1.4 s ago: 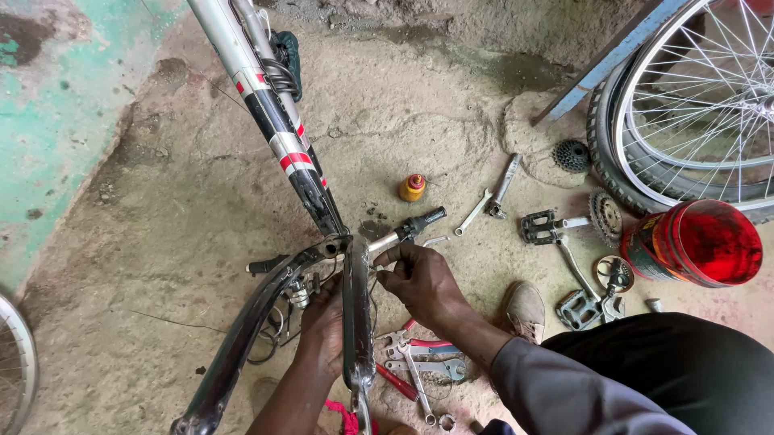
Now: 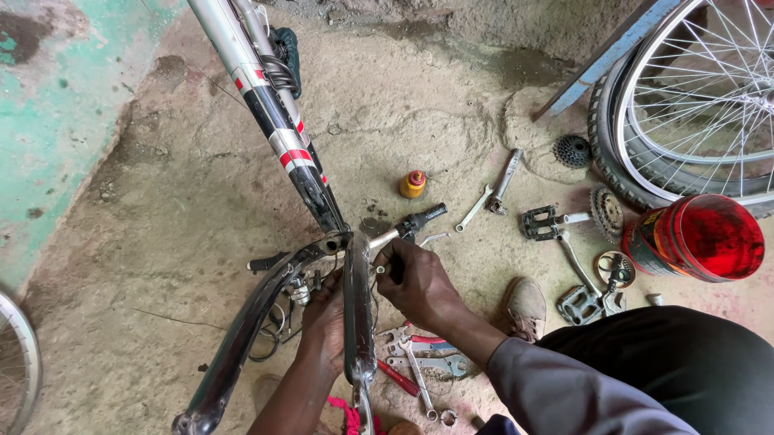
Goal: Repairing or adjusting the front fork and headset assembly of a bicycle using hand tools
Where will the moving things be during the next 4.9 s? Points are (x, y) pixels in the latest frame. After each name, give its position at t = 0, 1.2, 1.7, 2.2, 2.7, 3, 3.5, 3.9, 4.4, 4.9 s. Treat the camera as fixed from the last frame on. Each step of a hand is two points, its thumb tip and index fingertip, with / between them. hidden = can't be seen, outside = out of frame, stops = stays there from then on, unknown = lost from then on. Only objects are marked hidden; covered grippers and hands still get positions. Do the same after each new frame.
small metal bolt: (380, 269) hidden hidden hidden hidden hidden hidden hidden (401, 265) hidden
right hand: (387, 280)/(382, 274) (377, 273)/(371, 274) (375, 273)/(370, 267) (387, 262)/(377, 275) (379, 271)/(383, 276) (379, 265)/(384, 268) (380, 269)/(376, 271) (385, 258)/(374, 260) (396, 250)/(389, 238) (377, 258)/(375, 260)

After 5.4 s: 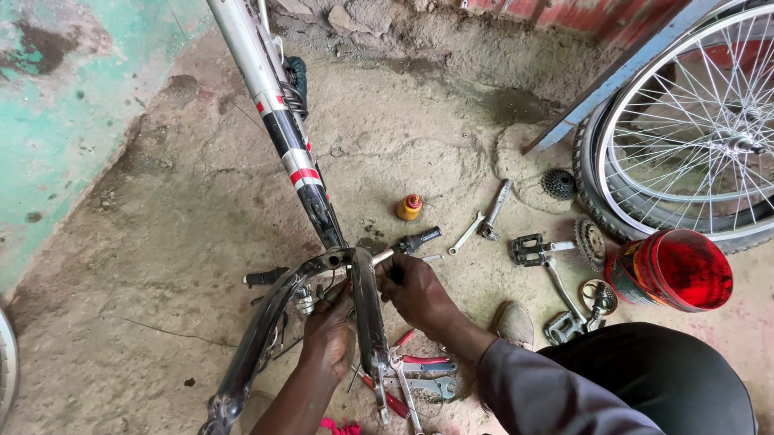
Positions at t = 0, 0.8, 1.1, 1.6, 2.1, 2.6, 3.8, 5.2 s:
right hand: (380, 284)/(377, 284) (383, 286)/(380, 291) (394, 290)/(390, 276) (392, 271)/(397, 278) (390, 282)/(382, 268) (389, 288)/(386, 277) (383, 276)/(392, 310) (378, 288)/(380, 283)

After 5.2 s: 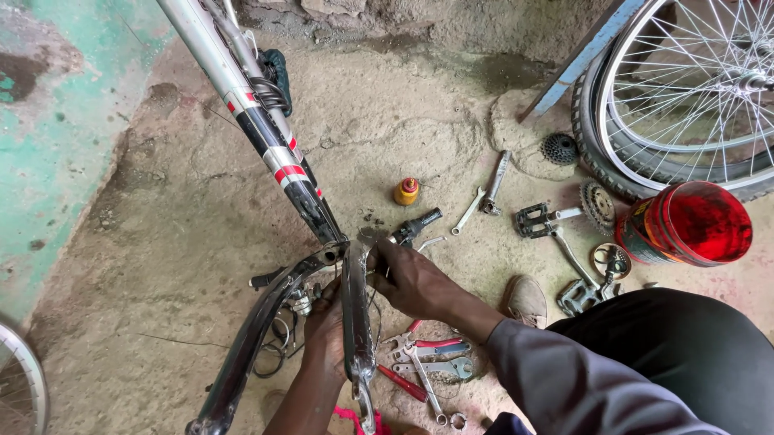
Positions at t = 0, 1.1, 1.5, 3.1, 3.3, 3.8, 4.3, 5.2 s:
left hand: (345, 287)/(346, 284) (347, 290)/(351, 286) (353, 293)/(354, 280) (352, 292)/(353, 287) (351, 293)/(351, 288) (354, 298)/(353, 291) (363, 292)/(365, 286) (359, 290)/(364, 280)
right hand: (373, 278)/(374, 272) (375, 273)/(374, 268) (373, 271)/(380, 281) (413, 253)/(377, 255) (416, 261)/(379, 250) (377, 283)/(376, 270) (373, 281)/(375, 262) (382, 271)/(382, 270)

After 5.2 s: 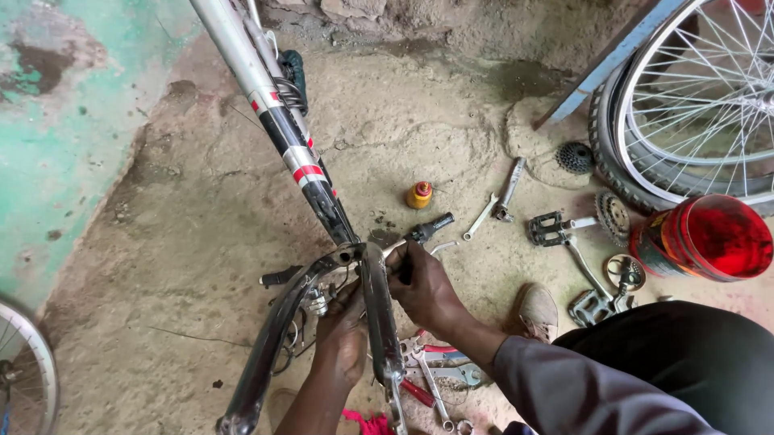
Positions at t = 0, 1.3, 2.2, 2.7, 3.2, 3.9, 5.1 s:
left hand: (367, 291)/(372, 282) (361, 297)/(367, 297) (359, 290)/(362, 280) (363, 289)/(362, 273) (358, 289)/(360, 273) (351, 289)/(359, 276) (352, 283)/(352, 274)
right hand: (390, 273)/(390, 272) (381, 284)/(384, 278) (375, 278)/(363, 262) (399, 265)/(384, 247) (446, 279)/(427, 258) (449, 286)/(427, 260) (444, 288)/(417, 254)

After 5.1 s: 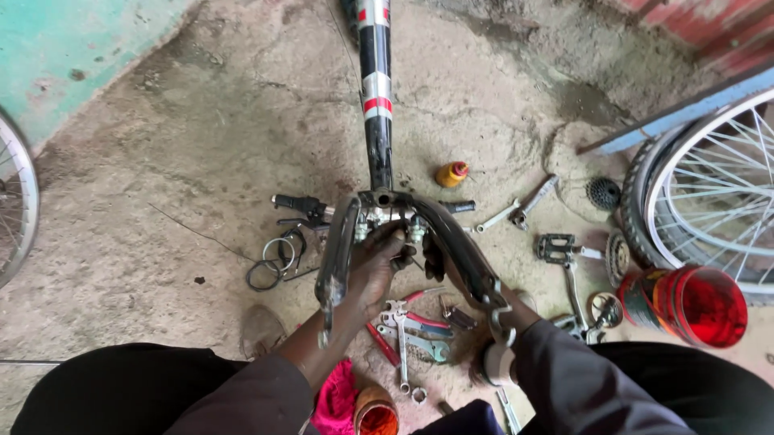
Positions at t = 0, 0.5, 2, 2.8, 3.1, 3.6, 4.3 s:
folding hex key multi-tool: (458, 318) (454, 317) hidden hidden (440, 255) (451, 284) (440, 293)
left hand: (400, 235)/(399, 227) (395, 257)/(398, 260) (401, 245)/(413, 257) (408, 249)/(411, 243) (403, 249)/(411, 245) (429, 284)/(435, 288) (439, 305)/(433, 277)
right hand: (465, 272)/(447, 232) (452, 305)/(461, 288) (465, 243)/(458, 242) (464, 252)/(464, 252) (458, 252)/(452, 252) (456, 252)/(439, 249) (463, 256)/(444, 256)

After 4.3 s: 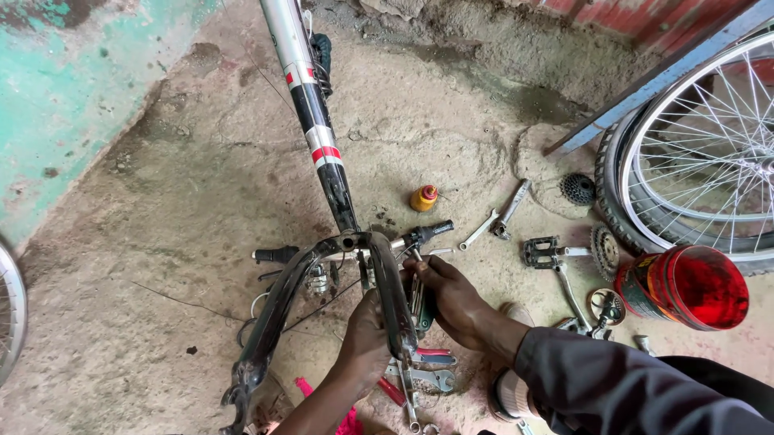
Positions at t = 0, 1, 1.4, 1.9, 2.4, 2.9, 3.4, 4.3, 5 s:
folding hex key multi-tool: (422, 303) (435, 317) (431, 317) (428, 310) (428, 293) (427, 311) (438, 311) (448, 286) (447, 281)
left hand: (411, 315)/(404, 288) (411, 330)/(404, 285) (415, 322)/(411, 295) (419, 324)/(419, 304) (394, 301)/(397, 308) (390, 299)/(416, 302) (374, 288)/(386, 282) (395, 301)/(394, 295) (357, 270)/(375, 272)
right hand: (421, 263)/(405, 266) (424, 272)/(406, 285) (418, 293)/(419, 286) (421, 287)/(418, 277) (419, 307)/(414, 294) (419, 298)/(410, 284) (426, 286)/(405, 287) (429, 257)/(419, 272) (426, 257)/(414, 268)

